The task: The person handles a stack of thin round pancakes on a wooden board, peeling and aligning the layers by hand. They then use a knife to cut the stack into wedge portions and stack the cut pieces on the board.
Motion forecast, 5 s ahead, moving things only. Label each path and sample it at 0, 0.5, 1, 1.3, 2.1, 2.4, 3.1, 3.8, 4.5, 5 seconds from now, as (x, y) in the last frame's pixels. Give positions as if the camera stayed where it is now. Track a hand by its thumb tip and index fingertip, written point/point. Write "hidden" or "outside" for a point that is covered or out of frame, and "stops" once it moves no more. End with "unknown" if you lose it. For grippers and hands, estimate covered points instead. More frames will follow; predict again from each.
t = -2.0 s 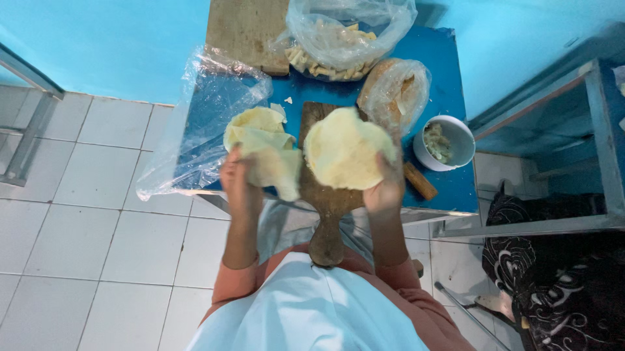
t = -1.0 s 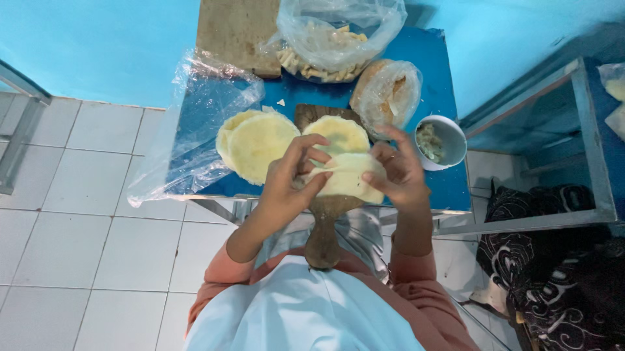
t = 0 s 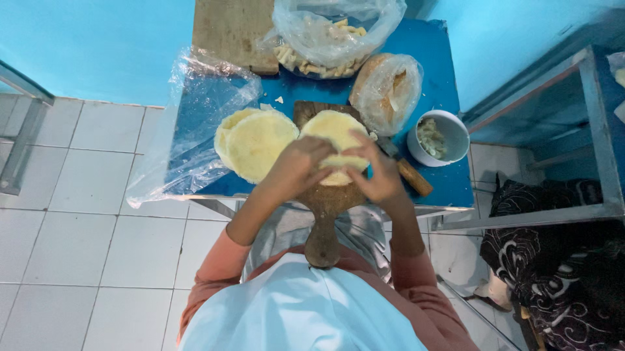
thin round pancake: (262, 145) (261, 138) (291, 152) (326, 174) (413, 163) (357, 219) (335, 142) (338, 141) (333, 144) (333, 144)
left hand: (330, 173)/(332, 155) (288, 158)/(277, 147) (284, 152)/(284, 145) (315, 170)/(314, 165) (237, 135)/(237, 128) (332, 189)/(335, 157) (315, 124)/(314, 105) (323, 174)/(323, 158) (326, 167)/(326, 140) (253, 125)/(251, 120)
right hand: (345, 169)/(354, 135) (344, 188)/(346, 160) (336, 181)/(347, 144) (335, 169)/(352, 134) (433, 157)/(452, 145) (385, 198)/(390, 174) (359, 127)/(367, 95) (350, 162)/(348, 139) (348, 168)/(350, 141) (364, 166)/(366, 149)

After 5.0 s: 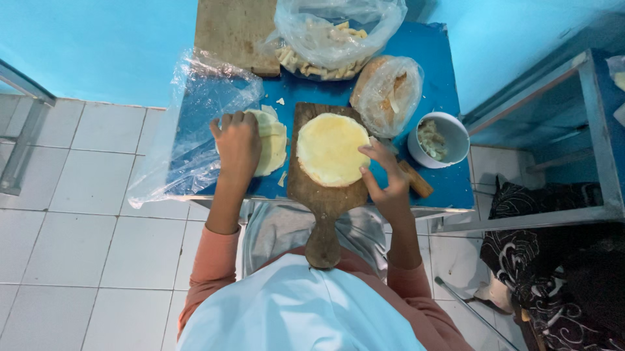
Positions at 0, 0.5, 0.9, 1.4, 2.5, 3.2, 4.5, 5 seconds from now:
thin round pancake: (259, 141) (326, 170) (339, 159) (336, 150) stops
left hand: (255, 126)/(252, 121) (308, 167)/(321, 145) (330, 123)/(330, 110) (344, 153)/(342, 125) (326, 183)/(328, 159) (319, 150)/(317, 137) (329, 142)/(329, 124) (283, 128)/(274, 104)
right hand: (365, 167)/(367, 150) (327, 193)/(348, 136) (368, 150)/(381, 112) (356, 137)/(368, 106) (342, 196)/(338, 163) (339, 214)/(330, 175) (346, 170)/(343, 141) (352, 172)/(360, 138)

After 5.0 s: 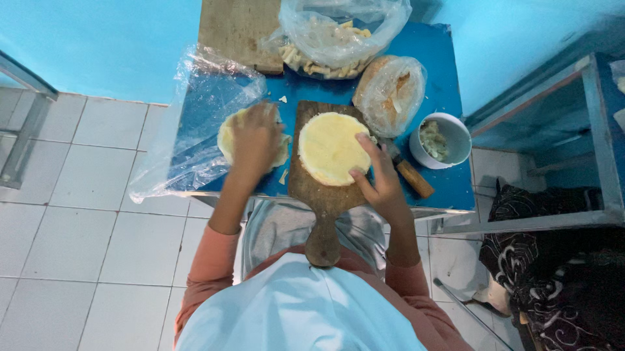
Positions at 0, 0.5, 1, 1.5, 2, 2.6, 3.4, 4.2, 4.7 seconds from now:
thin round pancake: hidden hidden (295, 151) (291, 175) (276, 186) (314, 181) (352, 192) (313, 188) (261, 157)
thin round pancake: hidden hidden hidden hidden hidden hidden hidden (357, 183) (373, 165)
left hand: (285, 127)/(276, 102) (268, 129)/(265, 129) (282, 119)/(284, 117) (297, 134)/(308, 132) (263, 128)/(278, 148) (295, 163)/(315, 143) (345, 186)/(340, 172) (305, 177)/(301, 169) (231, 162)/(231, 145)
right hand: (353, 172)/(362, 138) (357, 175)/(359, 152) (327, 155)/(329, 117) (314, 176)/(328, 150) (313, 196)/(311, 194) (360, 171)/(379, 153) (385, 193)/(406, 178) (375, 170)/(395, 153) (403, 151)/(422, 140)

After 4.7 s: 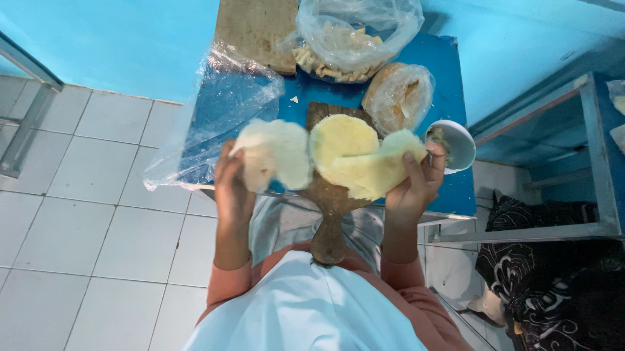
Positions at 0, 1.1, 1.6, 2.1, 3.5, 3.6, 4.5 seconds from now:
thin round pancake: (273, 154) (340, 149) (346, 145) (350, 139) stops
thin round pancake: (379, 168) (264, 149) (264, 149) (270, 147) (318, 172) (325, 169) (384, 175)
thin round pancake: hidden hidden hidden hidden hidden (291, 160) (261, 145)
left hand: (238, 160)/(239, 143) (337, 136)/(339, 128) (318, 166)/(322, 162) (303, 178)/(293, 162) (289, 162)/(294, 164) (275, 158)/(282, 156) (303, 146)/(299, 139)
right hand: (408, 156)/(427, 146) (362, 142)/(371, 97) (365, 170)/(365, 161) (375, 168)/(369, 158) (324, 160)/(333, 133) (338, 156)/(349, 130) (400, 168)/(408, 148)

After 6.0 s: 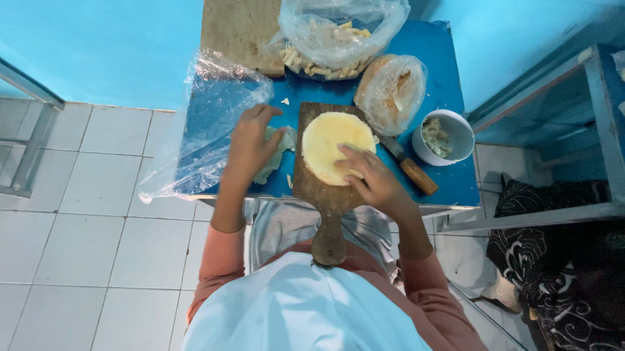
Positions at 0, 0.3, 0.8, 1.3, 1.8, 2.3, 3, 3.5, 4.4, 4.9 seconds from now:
thin round pancake: (271, 152) (267, 154) (284, 159) (335, 158) (339, 161) (341, 154) (346, 160) (349, 162) (338, 144) (337, 144)
left hand: (282, 133)/(278, 116) (273, 139)/(265, 126) (285, 148)/(279, 139) (324, 147)/(321, 133) (331, 140)/(329, 129) (326, 134)/(326, 126) (357, 140)/(357, 127) (336, 138)/(337, 116) (329, 169)/(330, 151) (338, 180)/(338, 165)
right hand: (347, 179)/(342, 148) (356, 171)/(350, 150) (346, 171)/(353, 140) (355, 153)/(366, 120) (359, 166)/(362, 129) (379, 152)/(385, 113) (361, 159)/(384, 106) (378, 147)/(390, 109) (347, 177)/(348, 160) (357, 159)/(360, 150)

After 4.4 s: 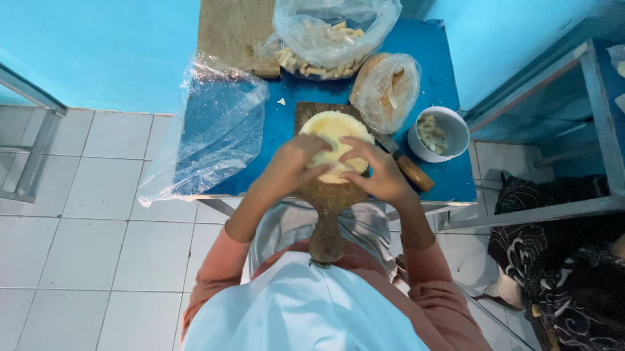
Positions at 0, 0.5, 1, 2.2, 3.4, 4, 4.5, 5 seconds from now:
left hand: (326, 168)/(327, 150) (336, 179)/(335, 164) (331, 190)/(325, 176) (330, 150)/(312, 116) (325, 164)/(321, 137) (322, 159)/(315, 130) (319, 167)/(313, 140) (338, 174)/(330, 142)
right hand: (345, 176)/(346, 159) (354, 157)/(357, 148) (341, 139)/(347, 99) (337, 134)/(332, 86) (346, 147)/(347, 120) (346, 133)/(343, 104) (341, 125)/(335, 98) (345, 163)/(346, 133)

